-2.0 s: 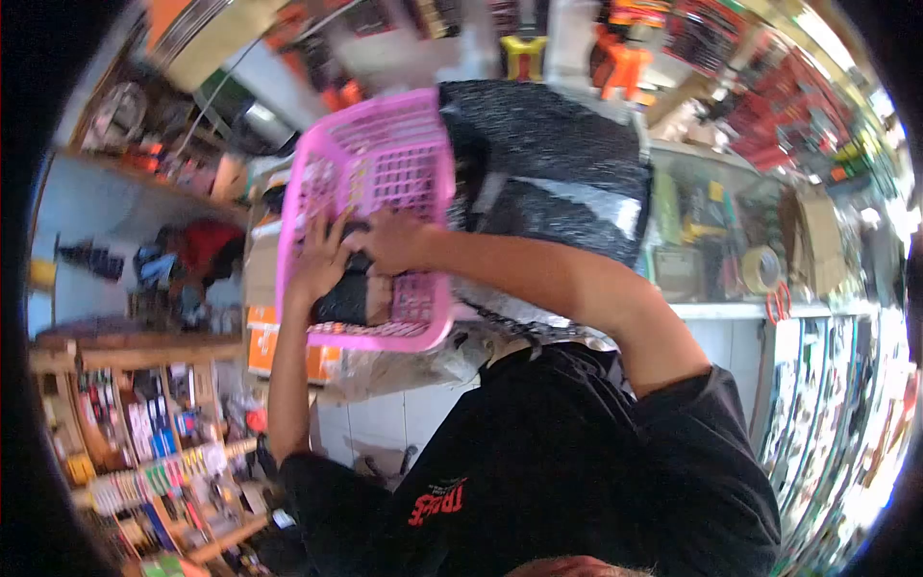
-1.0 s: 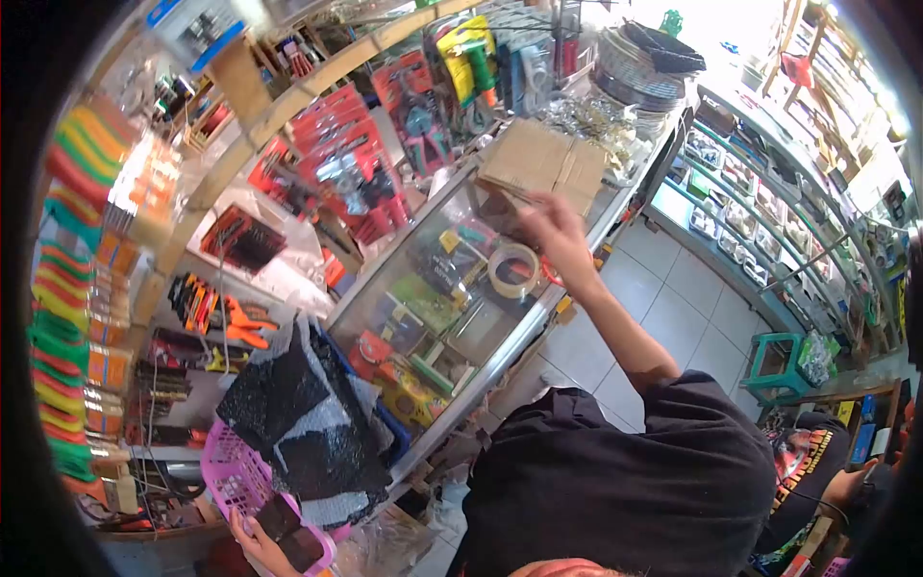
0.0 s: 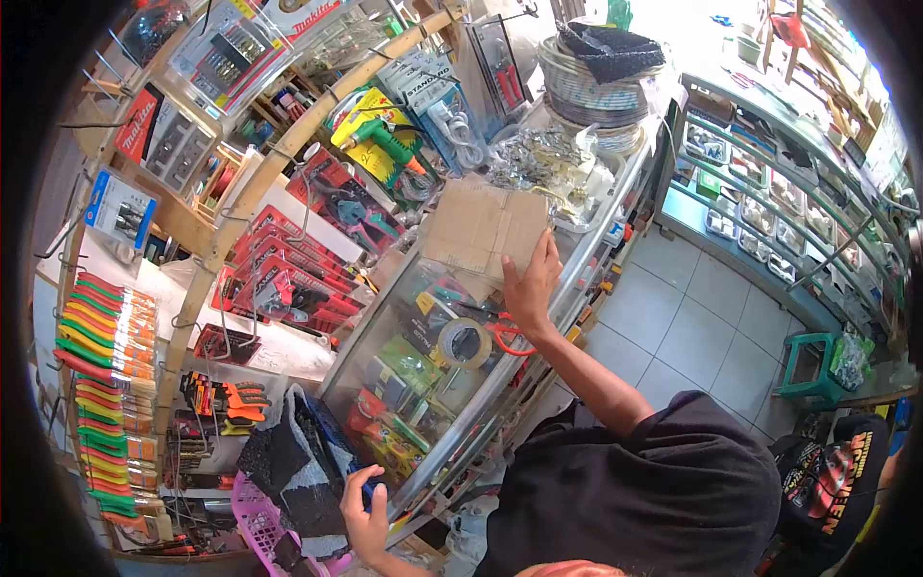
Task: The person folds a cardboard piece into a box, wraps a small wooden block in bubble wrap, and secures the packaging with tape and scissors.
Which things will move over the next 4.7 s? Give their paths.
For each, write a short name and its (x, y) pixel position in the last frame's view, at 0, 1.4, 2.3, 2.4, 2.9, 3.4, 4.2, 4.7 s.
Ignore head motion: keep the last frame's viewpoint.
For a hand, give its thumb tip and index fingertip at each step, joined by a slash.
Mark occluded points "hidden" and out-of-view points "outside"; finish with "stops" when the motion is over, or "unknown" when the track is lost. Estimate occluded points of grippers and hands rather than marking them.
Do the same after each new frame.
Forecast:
small cardboard box: (486, 228) (486, 231) (469, 304) (462, 333) (480, 386) (485, 418) (498, 447) (455, 470)
left hand: (381, 486)/(374, 470) (577, 472)/(581, 443) (424, 390)/(397, 362) (421, 386)/(394, 357) (437, 414)/(433, 384) (499, 450)/(445, 409) (513, 470)/(448, 437) (472, 489)/(440, 465)
right hand: (505, 261)/(548, 232) (508, 260)/(543, 233) (544, 295)/(556, 242) (539, 327)/(543, 273) (558, 364)/(536, 347) (547, 425)/(513, 391) (526, 418)/(513, 407) (482, 449)/(466, 439)

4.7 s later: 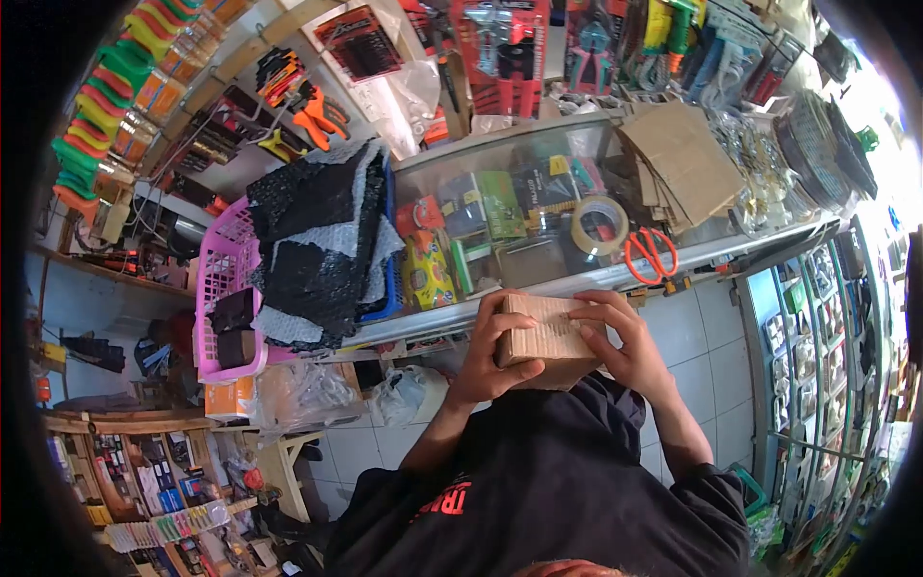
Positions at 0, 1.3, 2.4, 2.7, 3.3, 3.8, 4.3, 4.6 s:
small cardboard box: (551, 339) (486, 226) (494, 261) (480, 263) (509, 288) (483, 279) (482, 244) (479, 245)
left hand: (544, 371)/(532, 322) (449, 268)/(425, 236) (433, 284)/(446, 266) (420, 270)/(451, 258) (444, 276)/(469, 271) (442, 263)/(454, 253) (476, 249)/(450, 211) (498, 270)/(487, 221)
right hand: (585, 336)/(576, 314) (509, 255)/(508, 206) (535, 270)/(510, 234) (525, 268)/(502, 231) (564, 294)/(534, 264) (523, 287)/(495, 254) (512, 269)/(493, 228) (537, 271)/(531, 234)

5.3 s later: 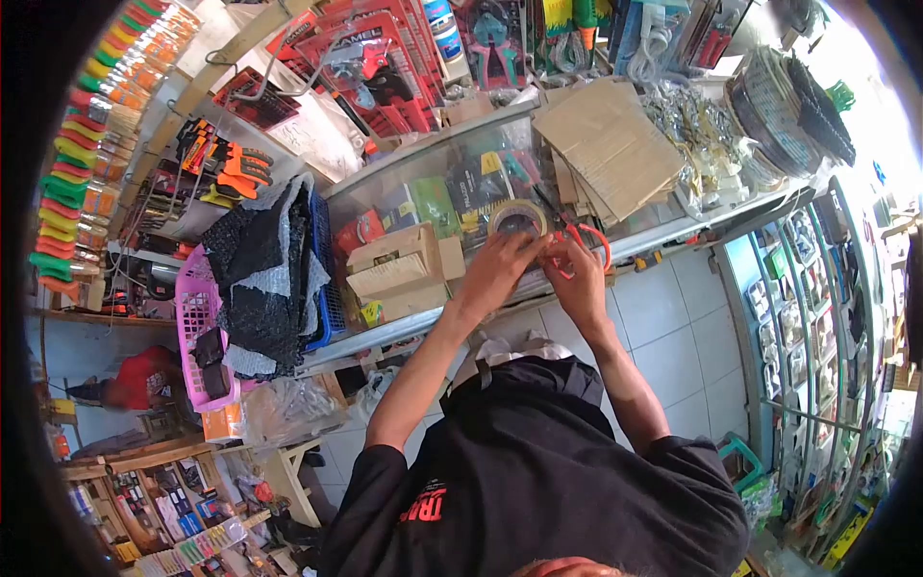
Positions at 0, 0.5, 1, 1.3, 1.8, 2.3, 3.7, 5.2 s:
roll of clear tape: (518, 224) (508, 243) (504, 246) (515, 255) (512, 269) (503, 292) (506, 274) (500, 242)
orange-handled scissors: (574, 235) (574, 235) (574, 235) (574, 235) (574, 235) (574, 235) (571, 238) (585, 265)
left hand: (523, 263)/(546, 233) (523, 246)/(515, 229) (504, 238)/(495, 236) (500, 234)/(488, 240) (510, 272)/(489, 230) (500, 268)/(497, 255) (501, 249)/(489, 245) (496, 226)/(491, 219)
right hand: (544, 265)/(550, 252) (532, 237)/(533, 227) (549, 264)/(555, 247) (508, 284)/(535, 232) (532, 263)/(525, 242) (514, 273)/(503, 256) (567, 252)/(568, 244) (602, 291)/(596, 249)

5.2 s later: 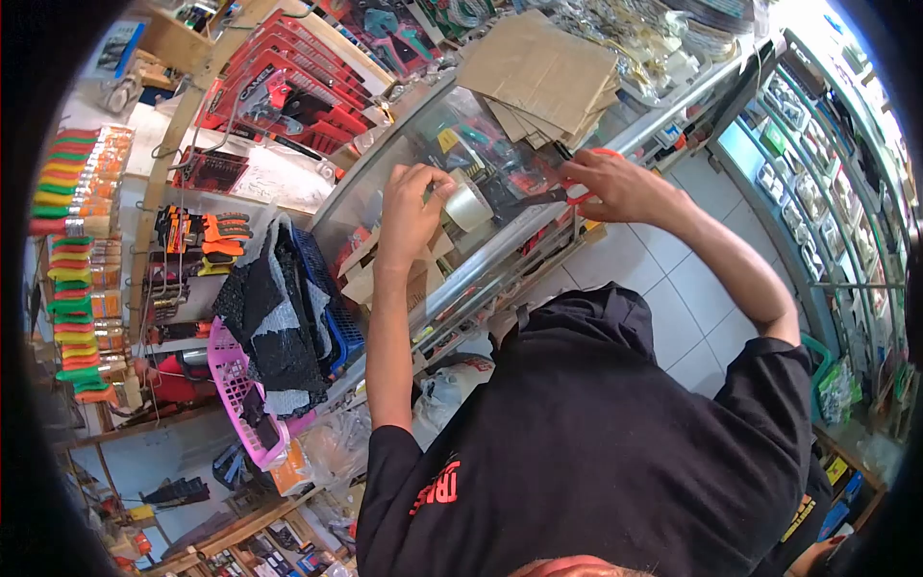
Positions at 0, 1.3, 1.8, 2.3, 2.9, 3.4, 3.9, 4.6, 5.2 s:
orange-handled scissors: (562, 193) (496, 185) (493, 180) (494, 174) (492, 169) (495, 153) (549, 167) (537, 173) (537, 169)
cut strip of clear tape: hidden hidden hidden hidden (406, 179) hidden hidden hidden (470, 212)
left hand: (451, 186)/(445, 181) (450, 191)/(441, 188) (451, 191)/(444, 186) (451, 187)/(443, 183) (387, 163)/(400, 154) (473, 196)/(408, 164) (481, 205)/(397, 163) (501, 218)/(480, 178) (469, 265)/(468, 208)
right hand: (584, 210)/(561, 171) (514, 208)/(488, 162) (514, 207)/(493, 165) (515, 202)/(498, 160) (513, 197)/(500, 155) (513, 179)/(507, 137) (548, 166)/(563, 149) (542, 177)/(540, 154) (537, 179)/(535, 149)

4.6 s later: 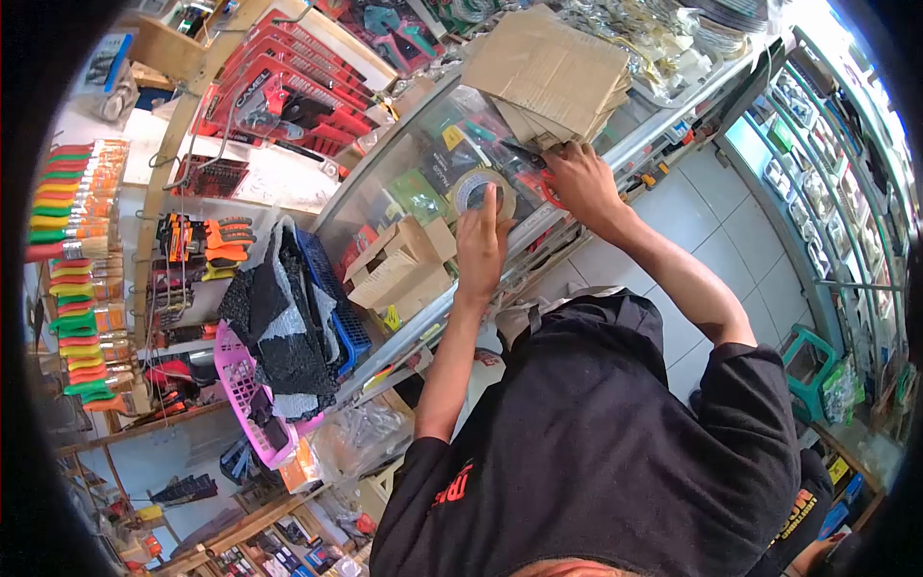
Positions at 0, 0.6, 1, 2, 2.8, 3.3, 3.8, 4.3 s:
small cardboard box: (399, 268) (399, 268) (399, 268) (395, 268) (387, 265) stops
cut strip of clear tape: hidden (479, 220) (498, 240) (465, 242) (408, 239) stops
left hand: (510, 222)/(488, 183) (479, 276)/(477, 214) (484, 315)/(492, 239) (404, 271)/(375, 244) (403, 268)/(381, 247) (407, 268)/(388, 249) (408, 269)/(384, 243) (418, 265)/(387, 235)
right hand: (551, 178)/(549, 155) (547, 182)/(544, 152) (520, 250)/(518, 216) (481, 251)/(477, 225) (419, 256)/(405, 225) (412, 257)/(398, 225) (414, 256)/(395, 228) (414, 254)/(403, 222)

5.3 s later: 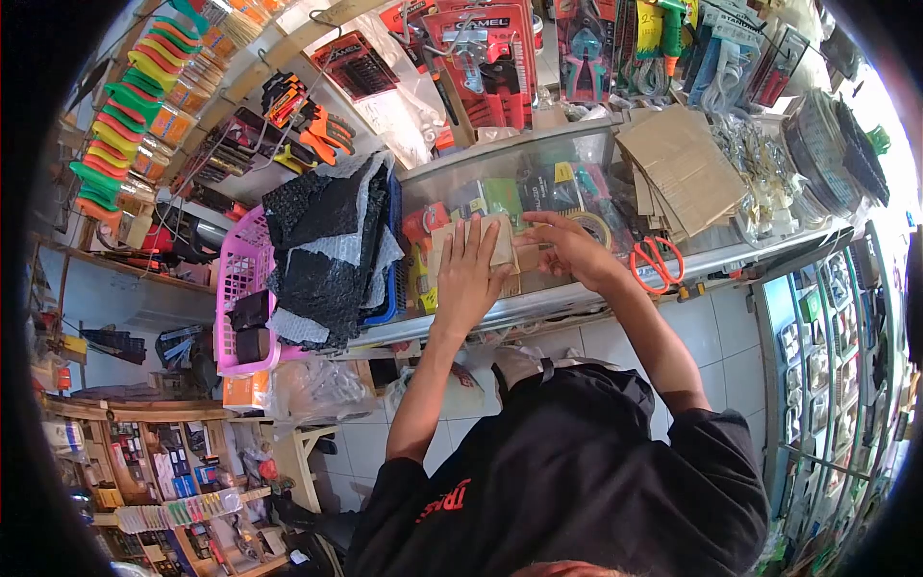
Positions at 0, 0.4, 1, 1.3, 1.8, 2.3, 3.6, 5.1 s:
left hand: (512, 266)/(493, 222) (509, 268)/(492, 222) (506, 268)/(499, 227) (505, 268)/(500, 229) (506, 268)/(501, 230) (501, 269)/(506, 234) (497, 267)/(503, 238) (502, 264)/(502, 225)
right hand: (531, 231)/(524, 220) (524, 233)/(520, 217) (518, 234)/(517, 220) (514, 234)/(519, 217) (513, 240)/(526, 232) (513, 240)/(523, 239) (506, 260)/(516, 247) (506, 259)/(514, 239)

